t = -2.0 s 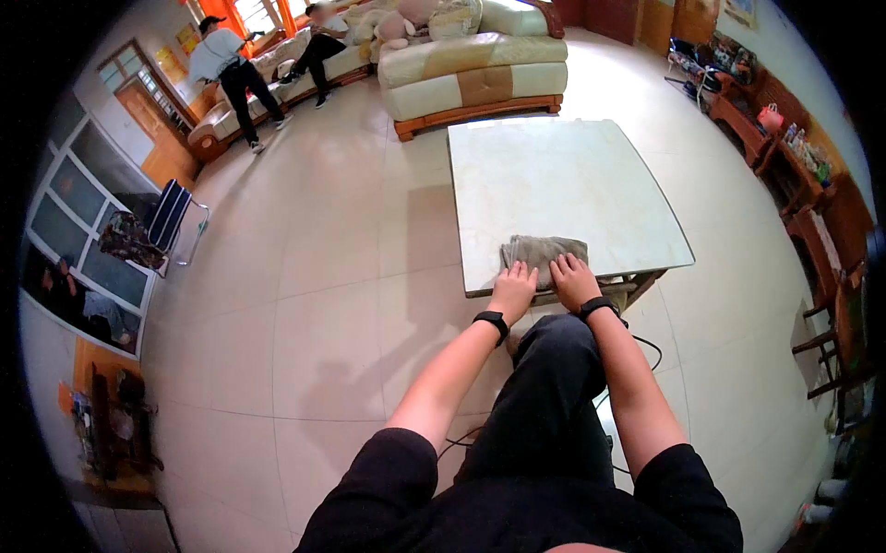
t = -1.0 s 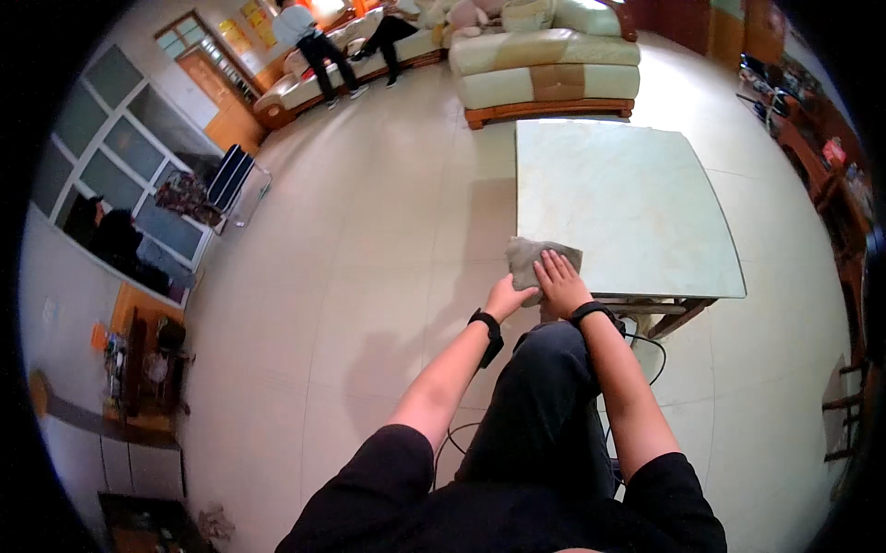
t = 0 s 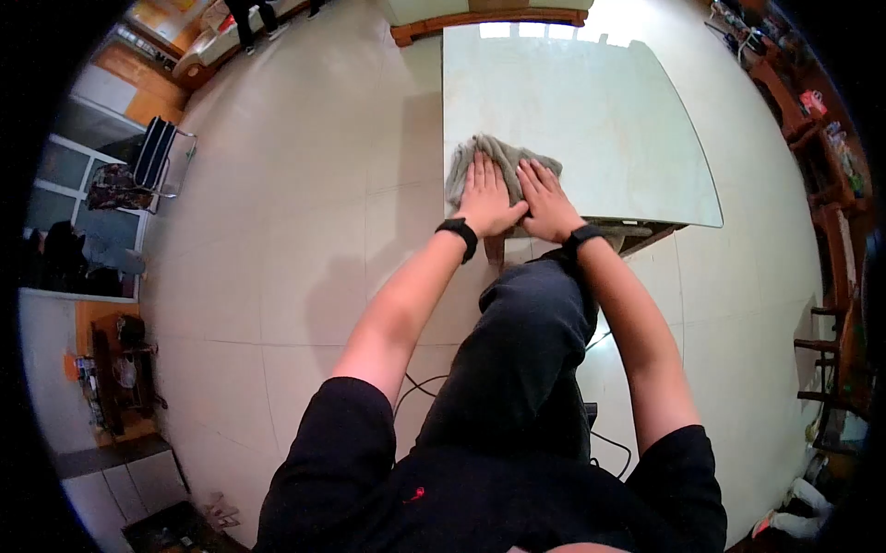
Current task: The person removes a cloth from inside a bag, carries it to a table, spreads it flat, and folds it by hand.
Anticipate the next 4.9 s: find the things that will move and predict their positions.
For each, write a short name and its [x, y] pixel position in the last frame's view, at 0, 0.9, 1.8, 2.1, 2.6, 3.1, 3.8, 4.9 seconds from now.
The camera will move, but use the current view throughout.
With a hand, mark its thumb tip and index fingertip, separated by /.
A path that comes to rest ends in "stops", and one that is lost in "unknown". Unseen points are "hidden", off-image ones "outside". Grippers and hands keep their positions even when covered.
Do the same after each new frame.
gray-brown cloth: [505, 170] [504, 150] [509, 195] [508, 193] [520, 215] [553, 138] [543, 186] hidden
left hand: [522, 203]/[490, 160] [518, 184]/[492, 146] [469, 190]/[479, 167] [479, 169]/[476, 151] [506, 209]/[509, 178] [505, 144]/[523, 119] [529, 211]/[521, 174] unknown
right hand: [528, 211]/[521, 167] [516, 181]/[525, 148] [545, 186]/[532, 170] [523, 206]/[558, 159] [574, 209]/[566, 195] [615, 148]/[597, 125] [536, 204]/[542, 172] unknown

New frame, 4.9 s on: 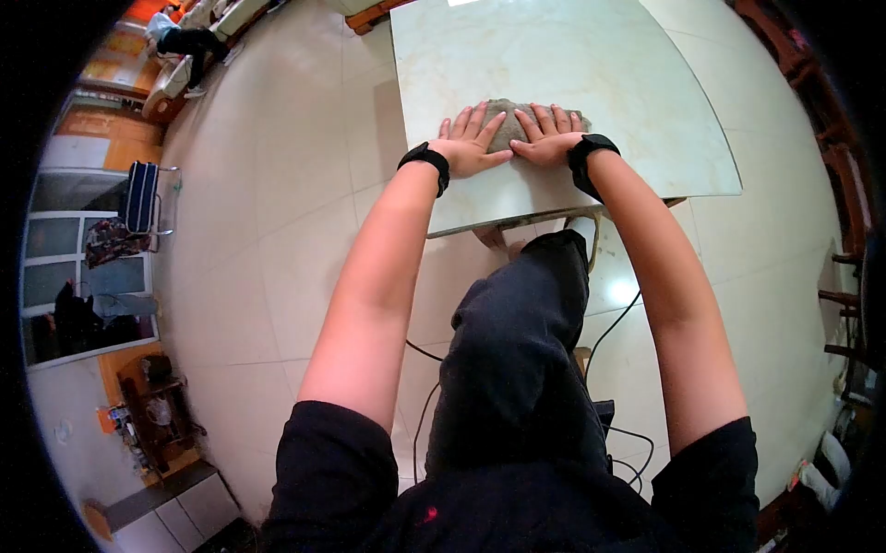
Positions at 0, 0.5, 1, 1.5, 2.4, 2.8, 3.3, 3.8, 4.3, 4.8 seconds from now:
gray-brown cloth: hidden [509, 125] [510, 124] [521, 145] [424, 217] [411, 276] [446, 262] [496, 239] [522, 202] [525, 192]

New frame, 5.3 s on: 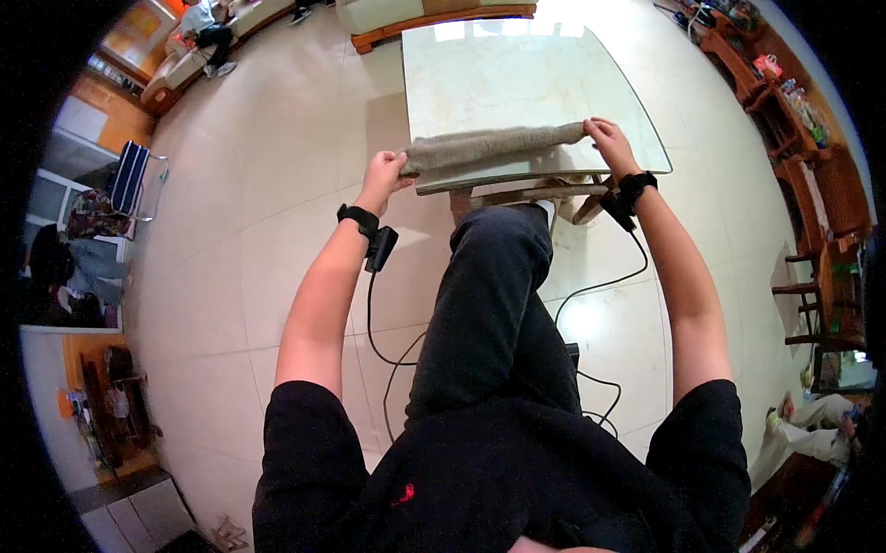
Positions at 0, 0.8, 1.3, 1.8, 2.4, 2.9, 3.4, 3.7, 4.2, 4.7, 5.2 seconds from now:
gray-brown cloth: [494, 145] [502, 127] [502, 156] [498, 158] [499, 139] [498, 141] [487, 150] [442, 172] [413, 202] [417, 198] [466, 130]
left hand: [406, 155]/[401, 159] [405, 137]/[408, 138] [418, 158]/[420, 147] [478, 166]/[471, 136] [486, 146]/[456, 123] [484, 153]/[458, 130] [482, 167]/[456, 120] [456, 159]/[446, 148] [409, 142]/[422, 155] [403, 150]/[407, 155] [456, 165]/[459, 147]
right hand: [586, 120]/[581, 127] [600, 117]/[594, 122] [585, 134]/[587, 135] [520, 164]/[540, 139] [519, 130]/[550, 115] [528, 138]/[535, 121] [506, 140]/[497, 128] [463, 119]/[452, 103] [423, 154]/[428, 157] [431, 164]/[418, 150] [499, 149]/[488, 144]

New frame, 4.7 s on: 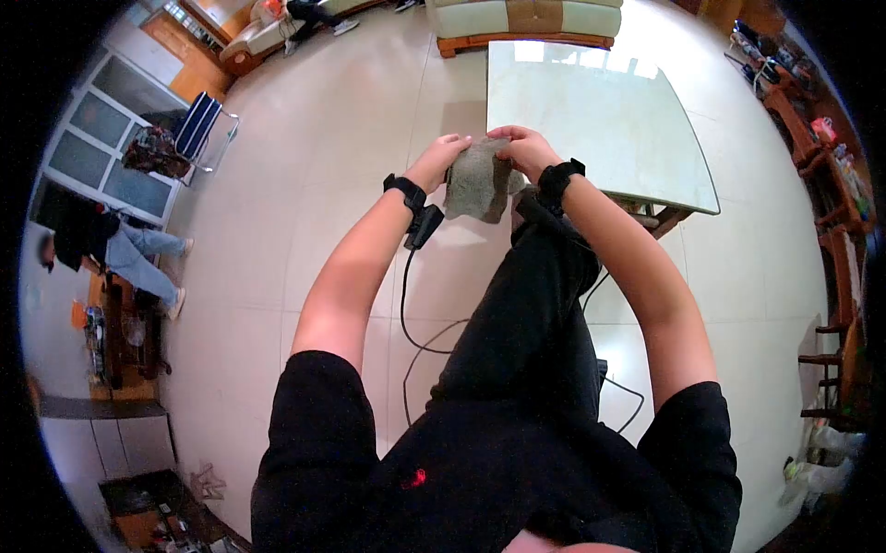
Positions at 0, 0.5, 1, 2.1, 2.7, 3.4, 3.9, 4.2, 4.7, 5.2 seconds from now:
gray-brown cloth: [479, 180] [534, 130] [535, 149] [529, 134] [531, 130] [520, 179] [457, 156] [436, 146] [473, 151] [500, 172]
left hand: [474, 132]/[476, 140] [519, 159]/[525, 145] [518, 161]/[520, 155] [529, 138]/[526, 124] [530, 138]/[526, 121] [511, 208]/[516, 175] [447, 150]/[483, 169] [432, 154]/[429, 136] [463, 172]/[470, 156] [434, 158]/[442, 156]
right hand: [498, 150]/[487, 135] [562, 152]/[551, 146] [554, 160]/[552, 144] [531, 132]/[532, 120] [528, 133]/[532, 120] [529, 196]/[526, 171] [478, 168]/[470, 152] [470, 189]/[466, 168] [482, 131]/[488, 133] [543, 141]/[547, 135]

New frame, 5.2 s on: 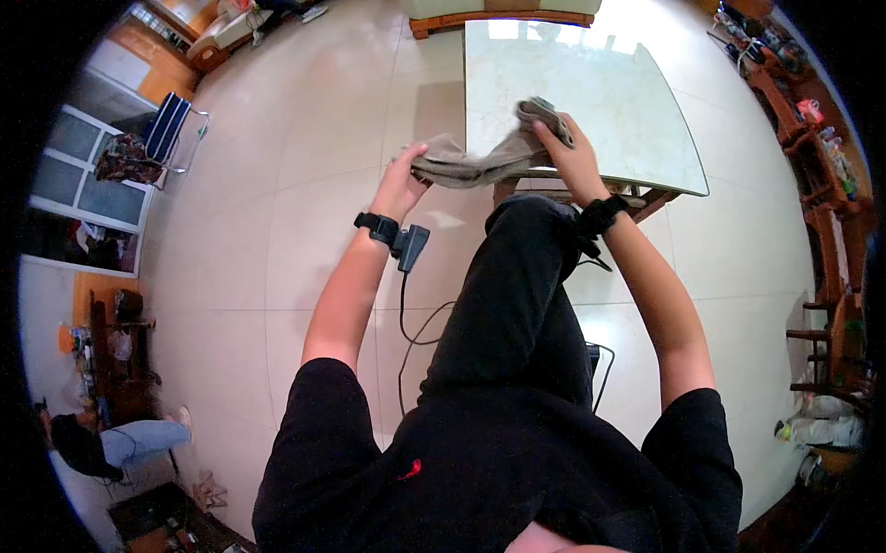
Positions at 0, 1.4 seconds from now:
gray-brown cloth: [491, 156] [542, 133]
left hand: [422, 143]/[428, 140] [481, 138]/[480, 134]
right hand: [538, 125]/[540, 118] [610, 136]/[605, 136]

